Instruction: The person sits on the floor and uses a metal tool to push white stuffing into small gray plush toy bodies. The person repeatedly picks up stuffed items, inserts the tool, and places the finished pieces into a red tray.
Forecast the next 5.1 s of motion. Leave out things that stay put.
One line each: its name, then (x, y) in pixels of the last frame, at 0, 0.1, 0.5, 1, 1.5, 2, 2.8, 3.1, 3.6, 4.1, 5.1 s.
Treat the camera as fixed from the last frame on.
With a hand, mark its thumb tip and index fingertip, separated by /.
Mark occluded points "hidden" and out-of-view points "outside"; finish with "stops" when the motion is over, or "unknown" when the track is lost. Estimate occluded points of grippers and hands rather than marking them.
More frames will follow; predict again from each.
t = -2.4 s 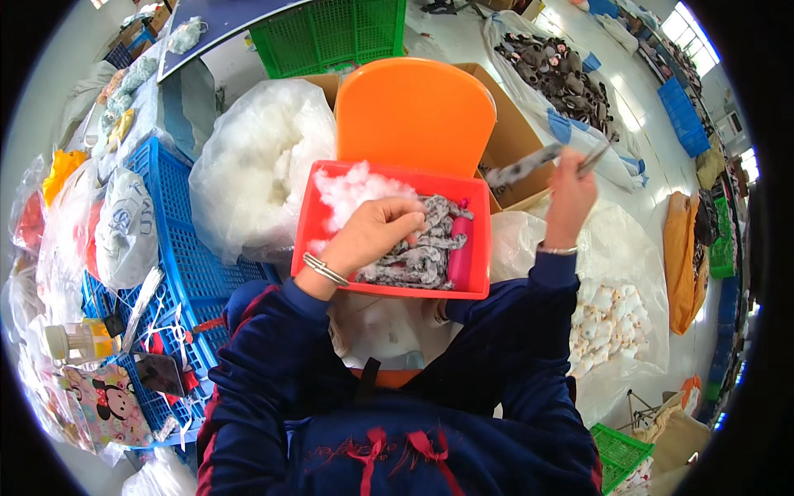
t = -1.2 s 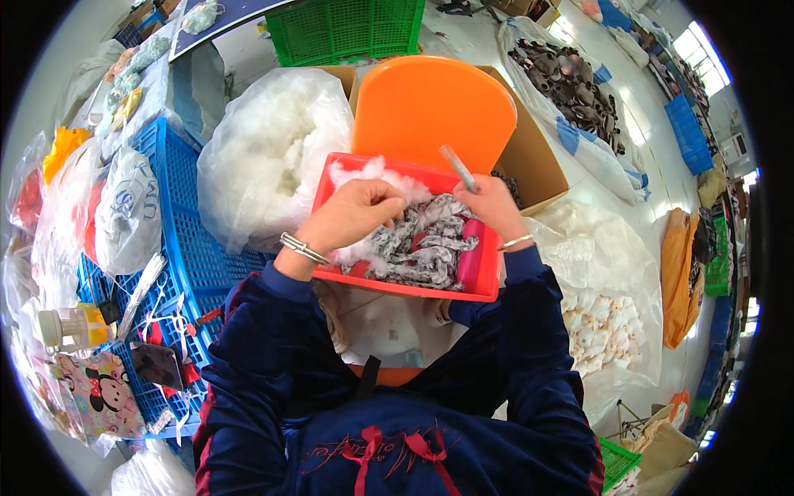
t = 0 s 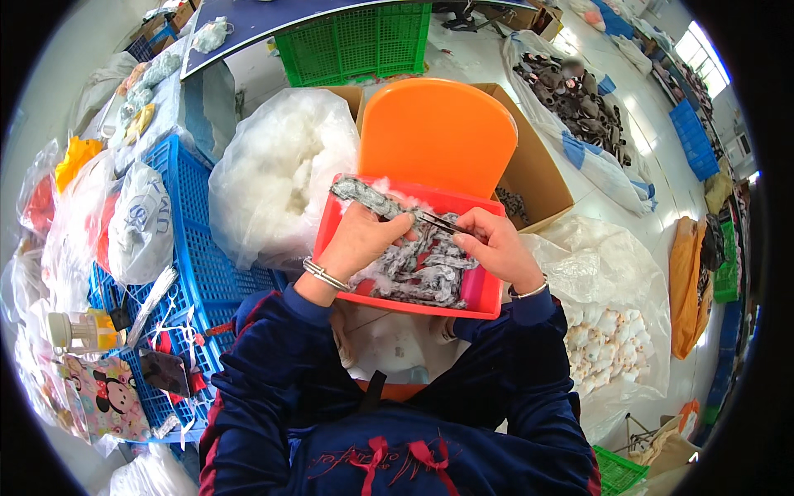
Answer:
metal tweezers: (440, 223) (440, 224) (442, 224) (446, 224) (440, 231) (431, 227) (416, 214) (418, 205) (466, 174) (467, 193) (426, 216)
gray striped plush piece: (370, 198) (370, 199) (369, 198) (377, 186) (395, 187) (381, 186) (369, 169) (379, 162) (346, 171) (383, 189) (371, 167)
white stuffing clump: (374, 203) (374, 203) (374, 203) (374, 203) (374, 203) (374, 203) (374, 203) (374, 203) (374, 203) (374, 203) (395, 208)
left hand: (409, 218)/(411, 220) (409, 218)/(410, 224) (407, 218)/(405, 231) (408, 220)/(409, 221) (410, 219)/(405, 232) (423, 226)/(426, 226) (395, 192)/(403, 203) (405, 186)/(408, 207) (365, 195)/(349, 203) (395, 209)/(389, 221) (372, 194)/(386, 201)
right hand: (459, 240)/(460, 234) (457, 239)/(459, 234) (459, 237)/(463, 234) (461, 238)/(467, 234) (457, 243)/(462, 241) (429, 236)/(434, 237) (423, 227)/(427, 230) (423, 216)/(425, 218) (467, 191)/(471, 205) (444, 213)/(447, 204) (441, 228)/(435, 225)

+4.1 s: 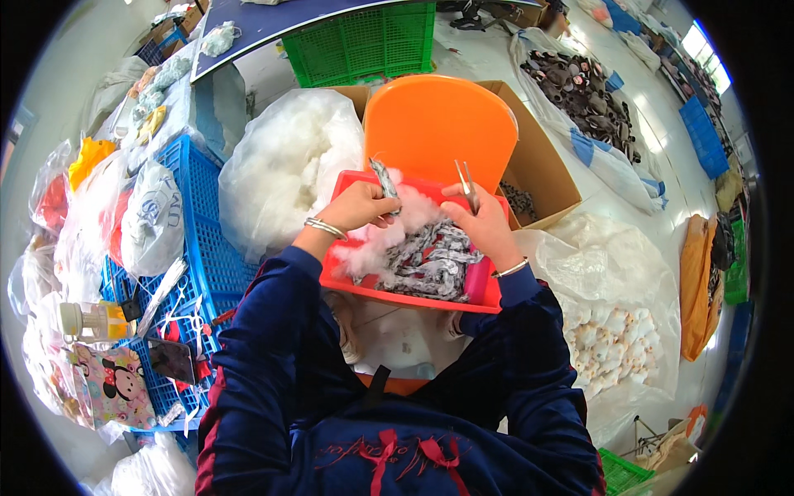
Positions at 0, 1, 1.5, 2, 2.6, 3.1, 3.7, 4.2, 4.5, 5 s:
metal tweezers: (468, 187) (426, 209) (437, 202) (434, 207) (448, 192) (440, 202) (432, 204) (434, 212) (440, 213) (450, 196)
gray striped plush piece: (386, 185) (369, 161) (380, 162) (372, 162) (350, 148) (356, 153) (385, 169) (404, 180) (416, 198) (410, 199)
white stuffing clump: (399, 221) (391, 199) (409, 192) (410, 191) (378, 211) stops
left hand: (398, 204)/(392, 216) (370, 187)/(385, 194) (394, 187)/(397, 195) (404, 181)/(395, 206) (379, 160)/(386, 173) (384, 165)/(390, 178) (413, 187)/(406, 210) (420, 197)/(415, 217) (395, 175)/(403, 180) (422, 196)/(421, 214)
right hand: (444, 207)/(448, 199) (440, 221)/(435, 218) (447, 215)/(451, 213) (440, 218)/(446, 217) (460, 214)/(466, 208) (448, 214)/(454, 205) (439, 217)/(446, 216) (434, 219)/(437, 224) (439, 222)/(444, 225) (428, 220)/(429, 226)

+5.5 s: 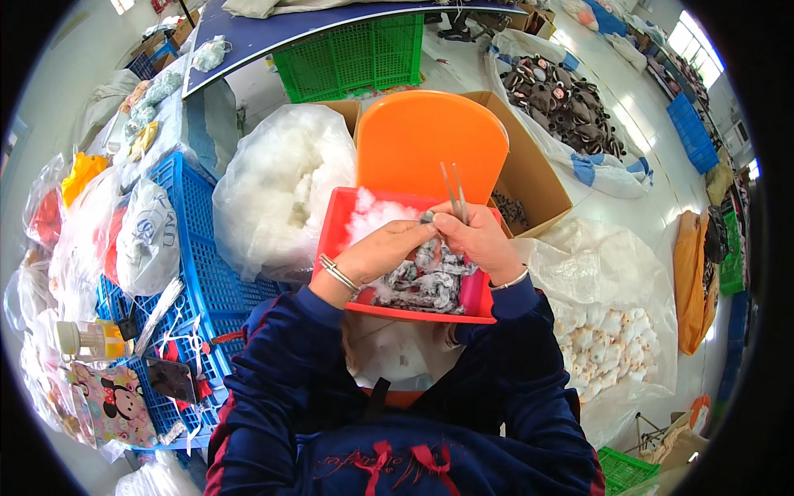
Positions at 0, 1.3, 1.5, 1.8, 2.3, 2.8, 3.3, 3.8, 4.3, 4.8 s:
metal tweezers: (455, 193) (504, 194) (440, 223) (456, 206) (463, 208) (458, 197) (440, 209) (430, 220) stops
gray striped plush piece: hidden hidden hidden hidden (458, 226) (439, 215) (403, 197) (378, 184) stops
left hand: (434, 228)/(440, 254) (389, 223)/(386, 226) (384, 231)/(382, 233) (389, 232)/(386, 232) (412, 261)/(410, 254) (423, 289)/(418, 276) (416, 222)/(420, 228) (394, 202)/(401, 203) (398, 208)/(394, 218) (397, 213)/(386, 225)
right hand: (441, 214)/(432, 221) (493, 199)/(489, 197) (450, 235)/(453, 226) (456, 223)/(462, 220) (464, 236)/(471, 246) (449, 227)/(449, 235) (454, 224)/(453, 228) (448, 235)/(451, 234) stops

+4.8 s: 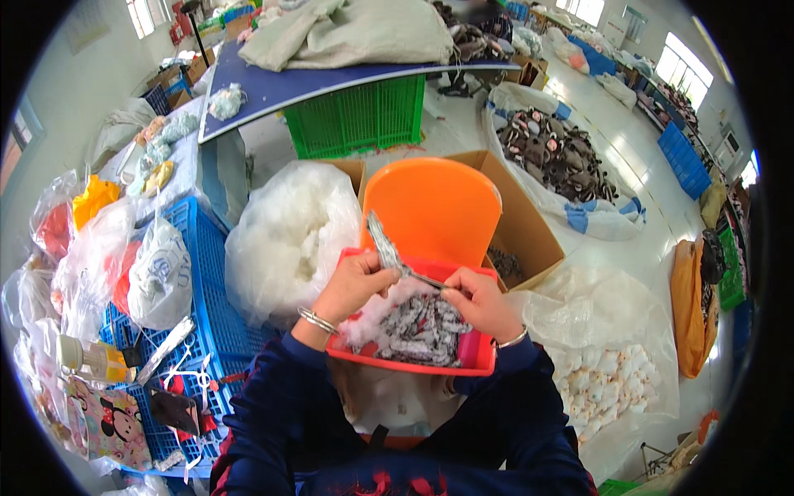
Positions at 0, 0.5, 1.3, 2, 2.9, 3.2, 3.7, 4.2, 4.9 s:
metal tweezers: (429, 280) (423, 285) (416, 275) (419, 269) (417, 272) (413, 272) (435, 252) (437, 255) (439, 259)
gray striped plush piece: (385, 246) (390, 261) (391, 239) (398, 241) (387, 234) (376, 230) (370, 329) (403, 259) (415, 270)
white stuffing clump: (378, 310) (378, 310) (378, 310) (378, 310) (378, 310) (378, 310) (378, 310) (420, 288) (416, 298)
left hand: (398, 273)/(388, 283) (402, 270)/(388, 286) (396, 248)/(408, 266) (388, 242)/(420, 258) (403, 255)/(412, 264) (396, 250)/(396, 263) (371, 329)/(360, 330) (393, 292)/(400, 298) (406, 304)/(413, 304)
right hand: (445, 295)/(451, 295) (440, 298)/(446, 298) (425, 290)/(431, 292) (427, 285)/(431, 287) (422, 285)/(425, 289) (422, 283)/(421, 285) (447, 270)/(446, 273) (413, 313)/(410, 269) (422, 290)/(414, 269)

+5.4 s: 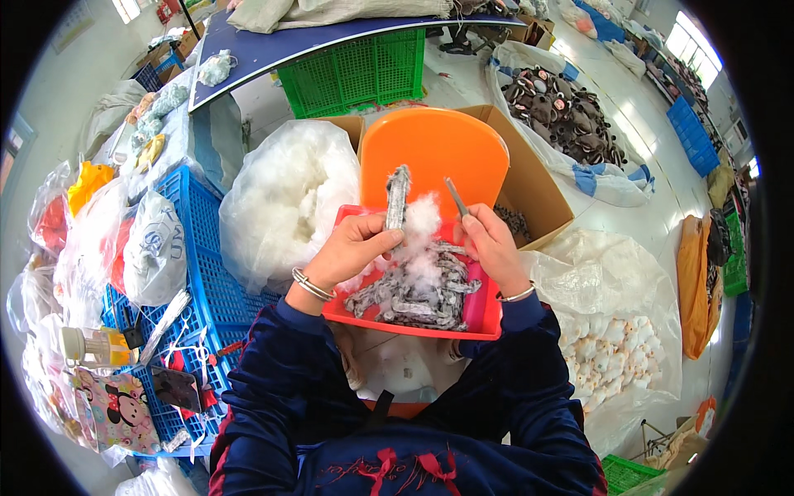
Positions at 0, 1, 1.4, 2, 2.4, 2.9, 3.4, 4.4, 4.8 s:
metal tweezers: (457, 198) (427, 239) (421, 235) (421, 235) (433, 237) (436, 223) (427, 234) (429, 232) (423, 226)
gray striped plush piece: (397, 200) (357, 186) (362, 192) (367, 195) (390, 207) (362, 195) (363, 197) (389, 210) (352, 192)
white stuffing clump: (421, 229) (398, 237) (401, 242) (413, 240) (424, 236) (400, 233) (405, 235) (415, 248) (396, 233)
left hand: (400, 237)/(404, 242) (372, 204)/(365, 230) (381, 211)/(381, 229) (389, 213)/(401, 222) (403, 215)/(415, 218) (381, 203)/(383, 222) (382, 207)/(386, 224) (409, 221)/(404, 247) (374, 198)/(374, 220)
right hand: (465, 221)/(457, 220) (442, 251)/(446, 249) (436, 248)/(441, 246) (431, 246)/(437, 244) (433, 245)/(436, 246) (455, 242)/(463, 236) (442, 245)/(449, 242) (432, 243)/(439, 242) (443, 247)/(450, 240)

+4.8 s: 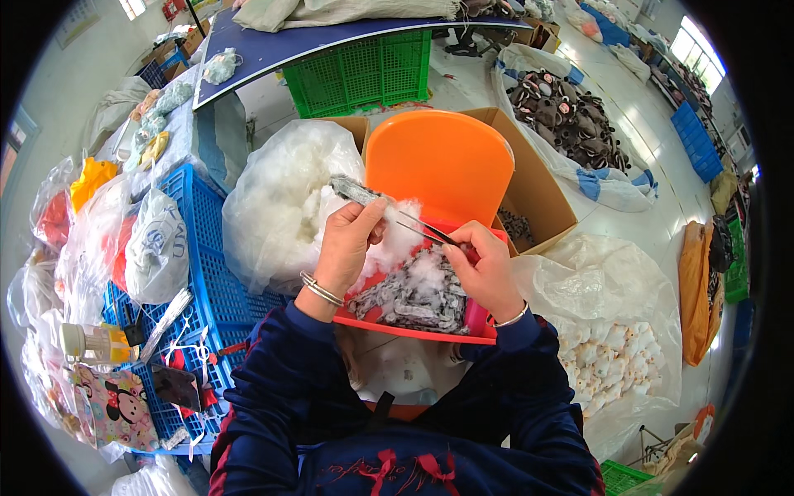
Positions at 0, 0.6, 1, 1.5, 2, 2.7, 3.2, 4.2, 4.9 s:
metal tweezers: (428, 229) (436, 241) (434, 239) (434, 245) (430, 246) (486, 206) (512, 194) (518, 193) (516, 187)
gray striped plush piece: (357, 193) (391, 215) (397, 218) (412, 233) (397, 224) (446, 248) (464, 243) (461, 246) (489, 195)
white stuffing clump: (401, 236) (421, 254) (415, 253) (377, 243) stops
left hand: (379, 200)/(378, 222) (412, 227)/(408, 250) (401, 220)/(398, 240) (393, 218)/(400, 222) (402, 223)/(404, 237) (439, 261)/(435, 287) (433, 258)/(447, 261) (438, 265)/(446, 273) (429, 288)/(421, 291)
right hand: (447, 250)/(455, 244) (436, 249)/(443, 247) (438, 249)/(444, 247) (437, 252)/(441, 250) (430, 262)/(436, 259) (458, 224)/(455, 230) (484, 209)/(479, 216) stops

